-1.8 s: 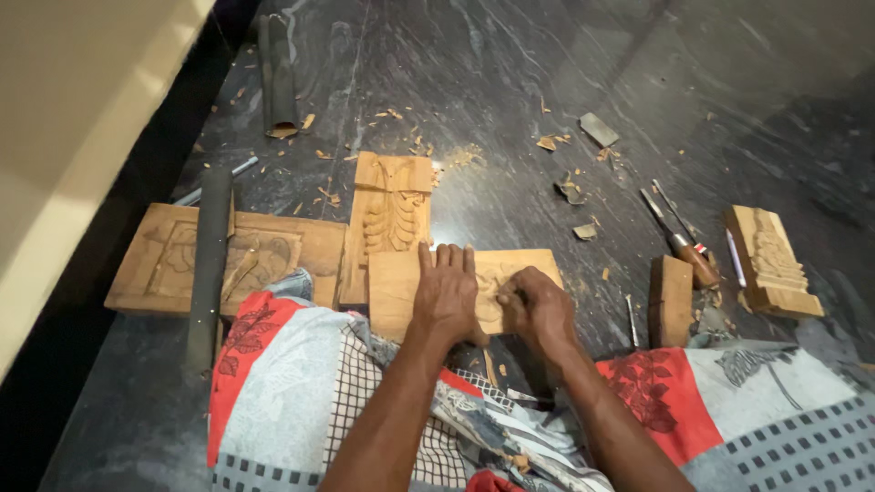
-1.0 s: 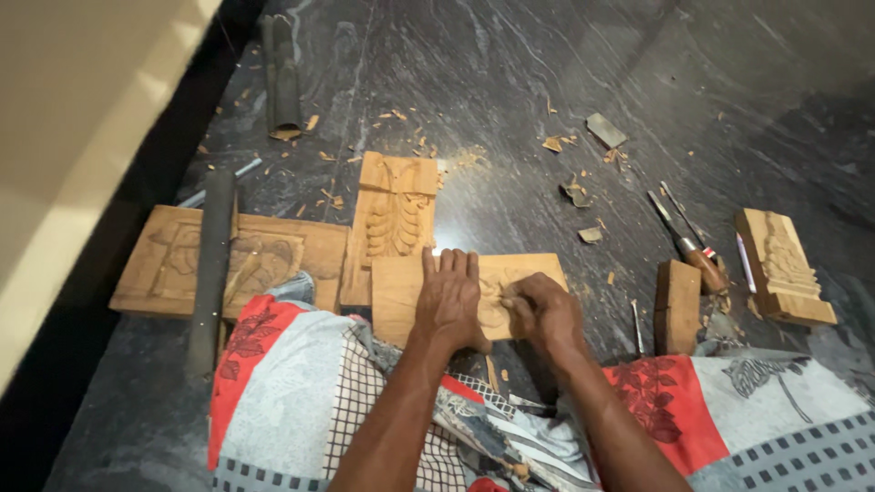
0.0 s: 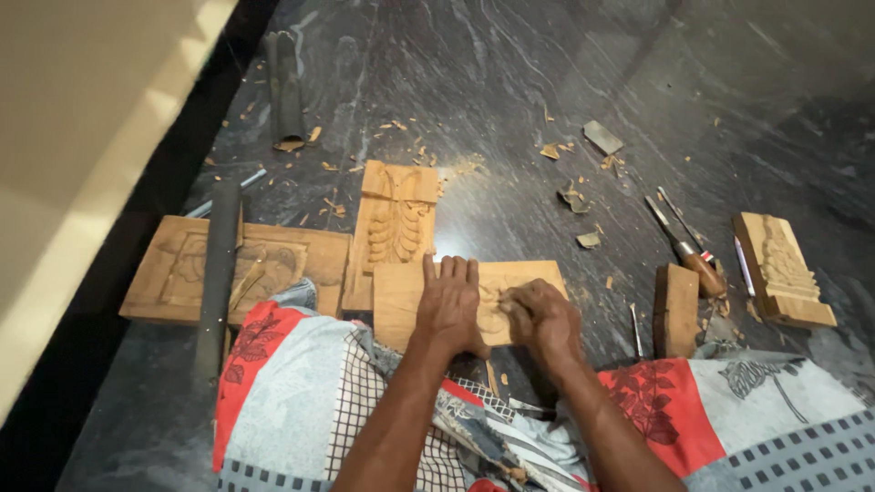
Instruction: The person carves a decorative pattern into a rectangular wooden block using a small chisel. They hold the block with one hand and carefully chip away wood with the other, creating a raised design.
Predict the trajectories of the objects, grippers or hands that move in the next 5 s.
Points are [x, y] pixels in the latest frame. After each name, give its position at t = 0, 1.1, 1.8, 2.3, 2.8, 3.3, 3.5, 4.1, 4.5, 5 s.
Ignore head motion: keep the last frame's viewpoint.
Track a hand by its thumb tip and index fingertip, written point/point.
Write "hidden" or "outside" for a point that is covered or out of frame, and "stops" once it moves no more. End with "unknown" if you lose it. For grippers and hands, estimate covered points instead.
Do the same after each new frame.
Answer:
small folded piece of sandpaper: [506, 299] [508, 299] [503, 284] [500, 282] [516, 275] [510, 272] stops
left hand: [481, 356]/[467, 259] [489, 350]/[472, 253] [489, 349]/[473, 257] [487, 348]/[470, 252] [488, 349]/[471, 254] [490, 348]/[471, 252] [489, 348]/[470, 250] [490, 347]/[471, 251] [488, 341]/[475, 248] [494, 339]/[467, 247]
right hand: [503, 296]/[503, 288] [503, 296]/[505, 287] [509, 295]/[510, 286] [509, 291]/[511, 282] [515, 278]/[517, 275] [508, 276]/[512, 284] [502, 268]/[511, 273] [501, 268]/[508, 271] [503, 266]/[511, 277] [510, 269]/[512, 275]

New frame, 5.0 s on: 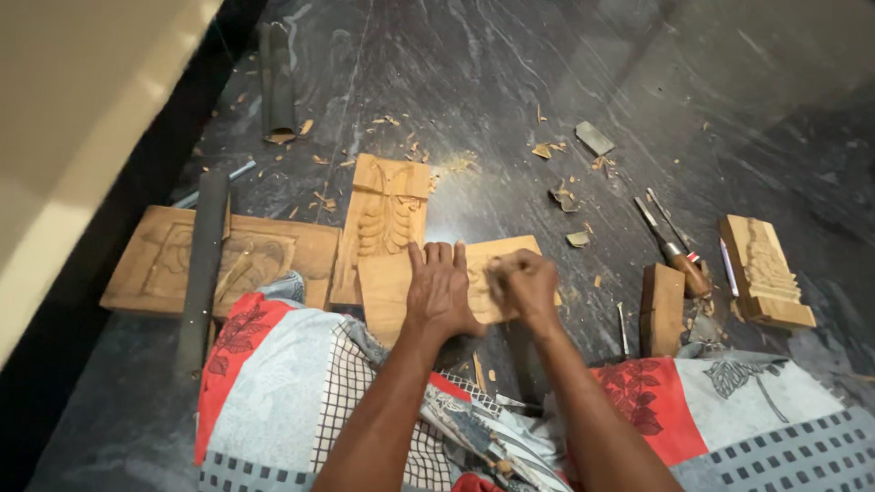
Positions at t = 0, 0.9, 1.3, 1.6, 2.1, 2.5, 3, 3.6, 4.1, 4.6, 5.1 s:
small folded piece of sandpaper: [494, 269] [491, 259] [504, 253] [506, 252] [491, 255] [485, 255] [485, 252] [486, 249] [484, 254] hidden hidden
right hand: [498, 263]/[499, 268] [484, 260]/[493, 264] [499, 254]/[497, 262] [501, 253]/[498, 262] [486, 257]/[492, 259] stops

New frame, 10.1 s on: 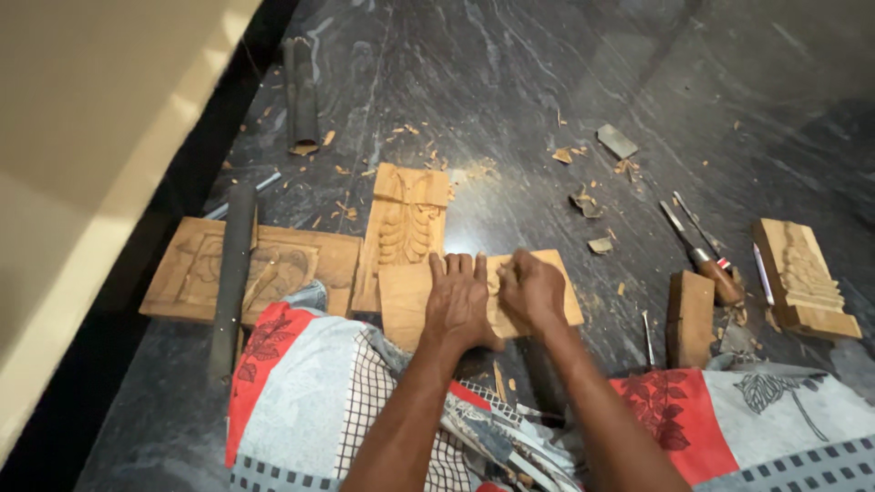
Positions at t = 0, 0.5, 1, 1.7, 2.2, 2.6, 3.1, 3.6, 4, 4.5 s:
small folded piece of sandpaper: [505, 271] [532, 272] [508, 272] [505, 261] [503, 261] [539, 269] [504, 264] [502, 270] [500, 257] [500, 257]
left hand: [500, 349]/[476, 254] [504, 349]/[476, 251] [502, 351]/[474, 254] [501, 353]/[475, 260] [500, 348]/[485, 260] [505, 349]/[473, 254] [509, 345]/[466, 251] [510, 309]/[471, 254] [509, 334]/[476, 262] [510, 338]/[473, 264]
right hand: [503, 270]/[514, 274] [528, 258]/[528, 263] [505, 279]/[514, 283] [503, 270]/[511, 276] [500, 267]/[510, 274] [544, 261]/[543, 267] [505, 275]/[512, 277] [502, 273]/[511, 277] stops

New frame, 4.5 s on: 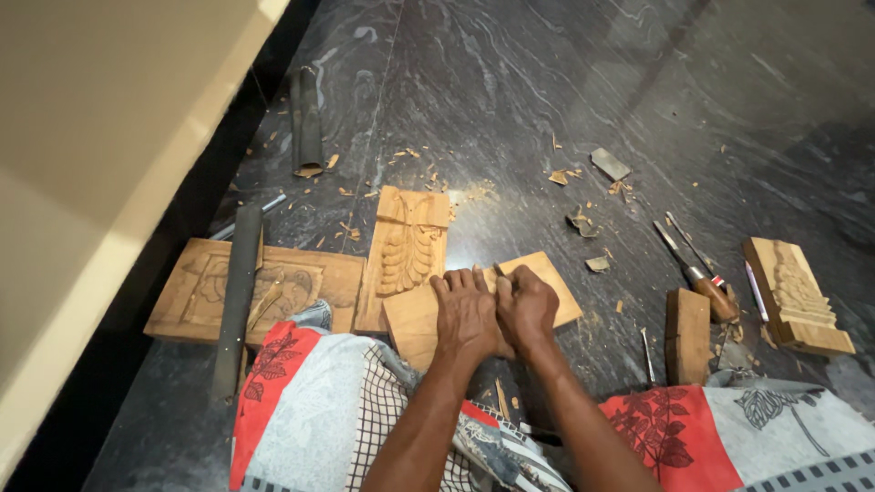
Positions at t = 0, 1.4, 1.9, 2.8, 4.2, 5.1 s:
small folded piece of sandpaper: [499, 272] [533, 278] [510, 287] [507, 281] [548, 294] [515, 300]
right hand: [503, 281]/[509, 287] [538, 280]/[538, 282] [510, 295]/[523, 298] [513, 290]/[526, 296] [549, 287]/[544, 278] [516, 309]/[514, 301]

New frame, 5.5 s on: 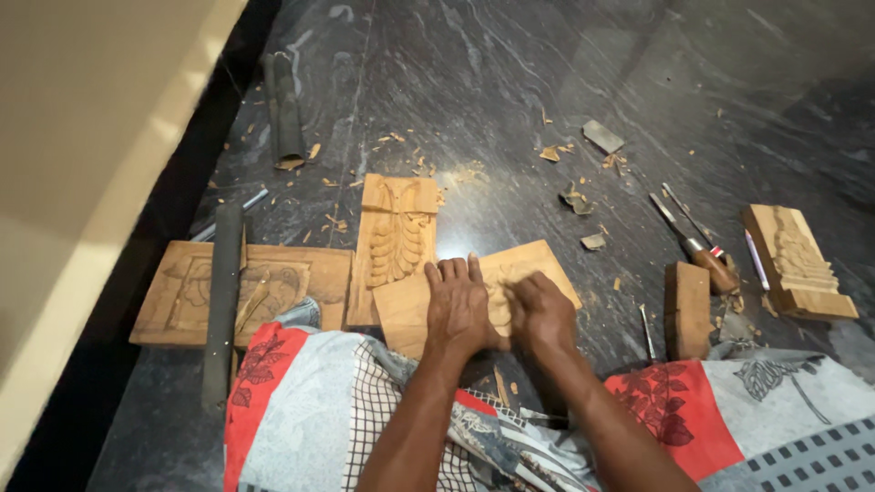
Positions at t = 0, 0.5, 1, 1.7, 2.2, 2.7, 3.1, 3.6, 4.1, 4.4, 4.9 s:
right hand: [505, 288]/[504, 281] [510, 294]/[502, 282] [511, 301]/[504, 290] [509, 303]/[507, 294] [513, 315]/[509, 303] [507, 302]/[502, 290] [511, 306]/[509, 296] [515, 314]/[507, 298] [513, 315]/[511, 309] [516, 321]/[509, 301] [515, 327]/[510, 311]

